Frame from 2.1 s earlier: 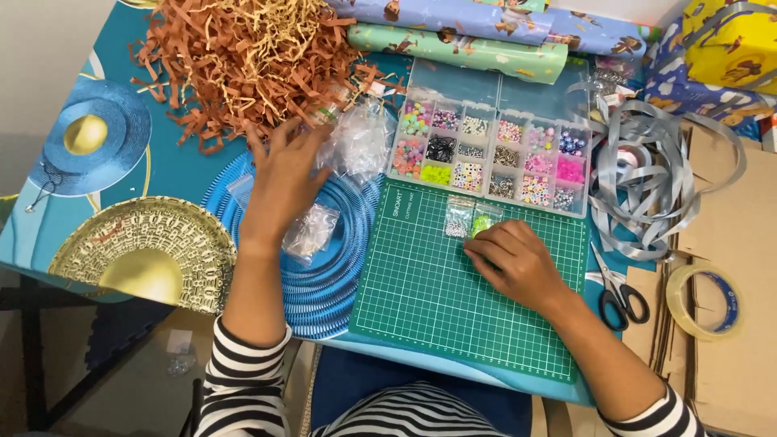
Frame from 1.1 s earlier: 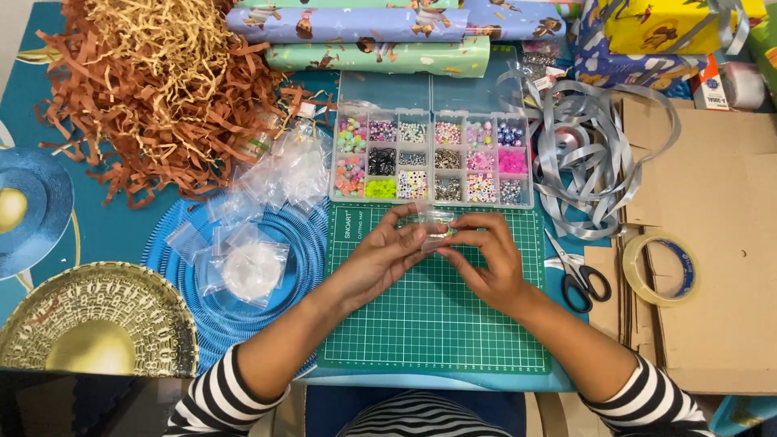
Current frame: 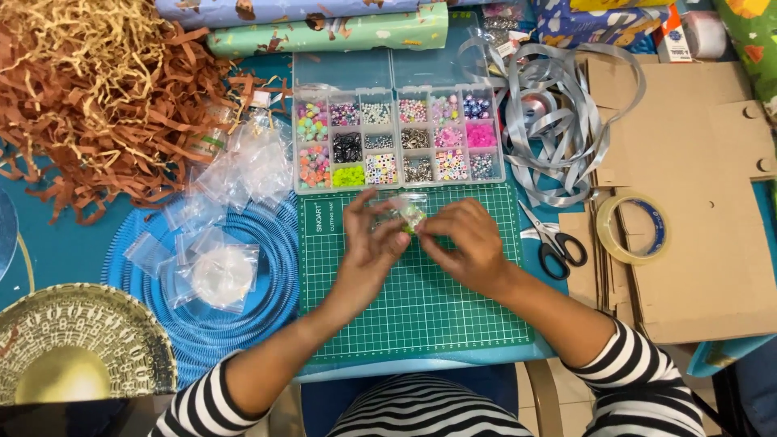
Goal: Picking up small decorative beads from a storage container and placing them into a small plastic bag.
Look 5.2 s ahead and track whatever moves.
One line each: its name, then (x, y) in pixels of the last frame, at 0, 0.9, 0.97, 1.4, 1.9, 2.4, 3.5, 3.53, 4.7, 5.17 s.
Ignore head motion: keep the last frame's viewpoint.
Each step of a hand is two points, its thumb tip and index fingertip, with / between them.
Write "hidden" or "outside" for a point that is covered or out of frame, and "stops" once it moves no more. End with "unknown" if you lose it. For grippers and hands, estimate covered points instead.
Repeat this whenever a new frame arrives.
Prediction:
small clear zip bag: (410, 216) (407, 228) (407, 228) (412, 230) (413, 230) (413, 233) (407, 226) (406, 226) (405, 229) (407, 233)
pinch of pink beads: hidden hidden hidden hidden hidden hidden (476, 135) (469, 142) (414, 223) hidden
left hand: (404, 238)/(374, 192) (412, 248)/(411, 215) (413, 249)/(413, 215) (420, 252)/(420, 214) (416, 246)/(421, 223) (417, 253)/(425, 223) (407, 244)/(403, 205) (408, 244)/(405, 206) (410, 243)/(410, 211) (414, 247)/(417, 216)
right hand: (417, 229)/(416, 228) (427, 228)/(409, 237) (423, 230)/(408, 238) (427, 225)/(409, 237) (429, 224)/(413, 242) (492, 139)/(476, 135) (475, 138)/(473, 137) (467, 147)/(464, 146) (416, 217)/(411, 214) (412, 223)/(411, 217)

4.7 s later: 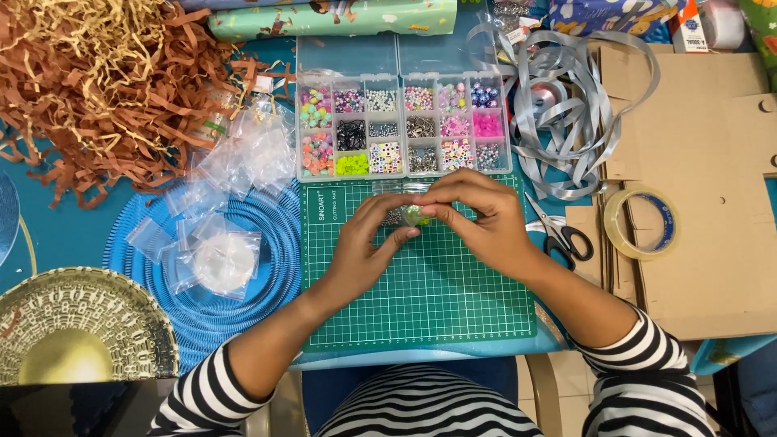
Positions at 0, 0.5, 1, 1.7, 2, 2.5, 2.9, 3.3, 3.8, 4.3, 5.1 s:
pinch of pink beads: (420, 210) hidden hidden (419, 233) (427, 235) (422, 234) (420, 234) (411, 235) (403, 229) (408, 229) hidden
left hand: (415, 231)/(416, 198) (419, 235)/(423, 203) (416, 235)/(429, 207) (428, 245)/(424, 211) (425, 238)/(424, 226) (423, 238)/(419, 221) (415, 232)/(417, 227) (416, 239)/(413, 225) (418, 238)/(409, 226) (423, 238)/(415, 231) (409, 230)/(407, 200)

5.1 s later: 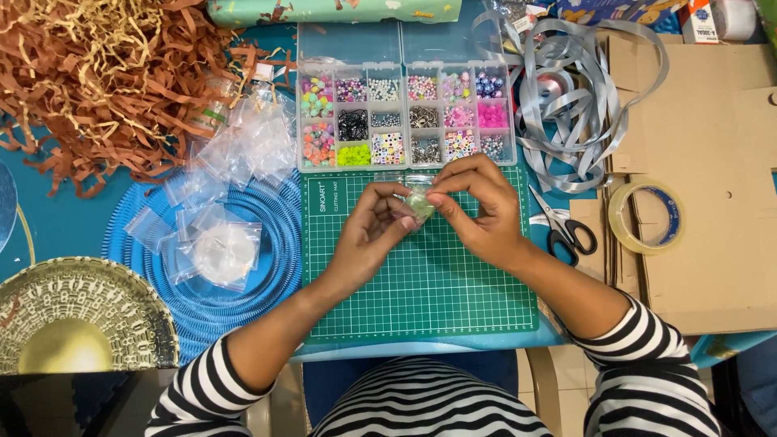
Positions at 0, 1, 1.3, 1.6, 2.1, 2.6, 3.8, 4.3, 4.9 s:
small clear zip bag: (416, 208) (420, 213) (420, 212) (412, 233) (411, 229) (418, 228) (415, 228) (414, 224) (415, 233)
pinch of pink beads: hidden (423, 232) (418, 230) (410, 252) (409, 248) (417, 244) (416, 247) (413, 242) hidden
left hand: (412, 221)/(409, 191) (421, 226)/(427, 227) (414, 224)/(430, 218) (401, 206)/(431, 206) (396, 207)/(436, 213) (404, 213)/(436, 215) (404, 211)/(438, 213) (400, 207)/(432, 209) (403, 216)/(436, 207)
right hand: (431, 193)/(429, 191) (436, 182)/(435, 183) (431, 187)/(432, 190) (420, 210)/(421, 211) (420, 213)/(419, 217) (518, 108)/(511, 106) (496, 116)/(489, 115) (429, 201)/(420, 202) (422, 220)/(412, 213)

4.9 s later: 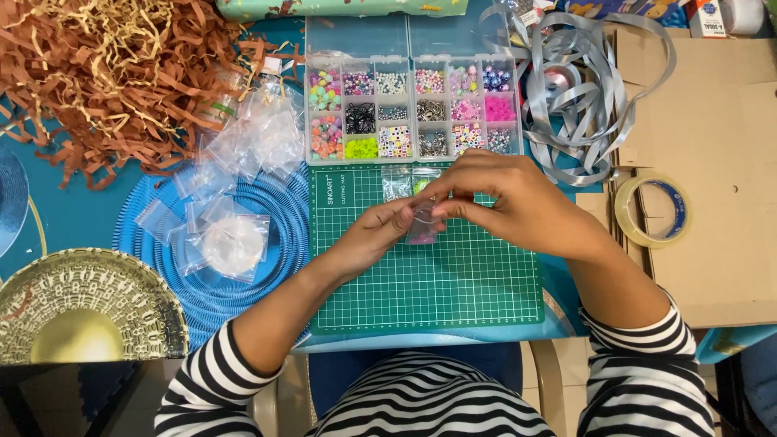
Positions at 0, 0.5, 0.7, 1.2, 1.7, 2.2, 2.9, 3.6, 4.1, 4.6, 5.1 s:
small clear zip bag: (422, 225) (424, 224) (424, 224) (423, 222) (422, 223) (420, 219) (426, 206) (425, 201) (430, 198) (431, 203) (426, 210)
left hand: (411, 208)/(442, 200) (410, 207)/(442, 201) (410, 207)/(442, 201) (407, 203)/(440, 200) (405, 203)/(441, 201) (401, 197)/(438, 197) (432, 219)/(427, 207) (424, 217)/(419, 212) (424, 213)/(421, 207) (422, 211)/(429, 206) (426, 222)/(424, 218)
right hand: (431, 210)/(421, 203) (428, 202)/(424, 203) (426, 204)/(423, 203) (424, 200)/(422, 198) (420, 199)/(418, 180) (413, 207)/(411, 191) (433, 191)/(437, 184) (436, 185)/(439, 178) (437, 188)/(440, 180) (437, 187)/(440, 181) (428, 194)/(433, 191)

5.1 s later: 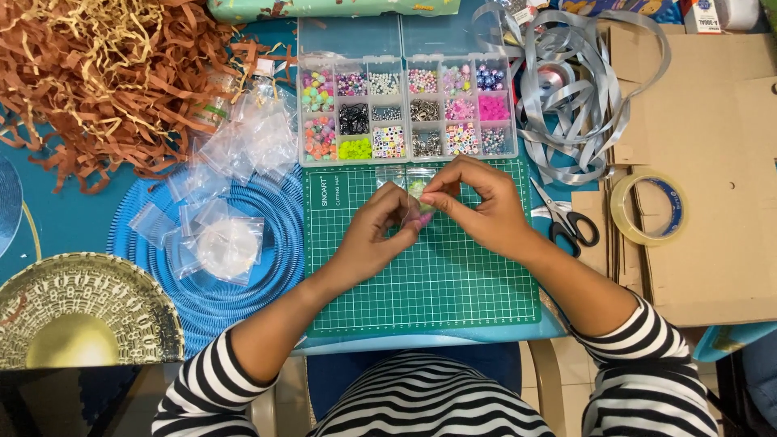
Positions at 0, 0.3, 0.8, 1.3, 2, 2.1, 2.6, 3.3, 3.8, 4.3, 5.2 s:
left hand: (421, 222)/(418, 219) (415, 217)/(425, 210) (416, 217)/(423, 209) (424, 226)/(416, 207) (399, 205)/(436, 208) (400, 206)/(439, 206) (403, 204)/(434, 201) stops
right hand: (422, 194)/(426, 191) (426, 191)/(429, 188) (425, 194)/(428, 188) (418, 201)/(417, 198) (419, 209)/(417, 203) (420, 208)/(416, 202) (424, 204)/(425, 203) (494, 119)/(487, 121) (494, 124)/(495, 121) (496, 121)/(491, 117) (425, 192)/(413, 192)

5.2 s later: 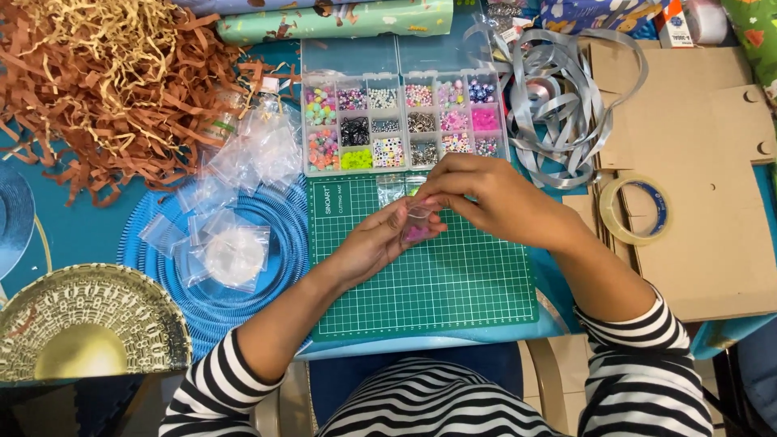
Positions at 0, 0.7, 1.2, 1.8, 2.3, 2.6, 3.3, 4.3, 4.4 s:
left hand: (403, 205)/(436, 202) (403, 208)/(436, 200) (401, 209)/(434, 199) (400, 209)/(430, 198) (432, 236)/(444, 209) (431, 237)/(441, 212) (431, 234)/(444, 222) (427, 233)/(435, 203) (419, 227)/(430, 200)
right hand: (427, 197)/(416, 197) (426, 204)/(418, 205) (418, 204)/(408, 197) (422, 215)/(418, 208) (435, 205)/(433, 198) (442, 201)/(440, 195) (439, 201)/(436, 198) (426, 211)/(427, 208) (425, 211)/(424, 207)

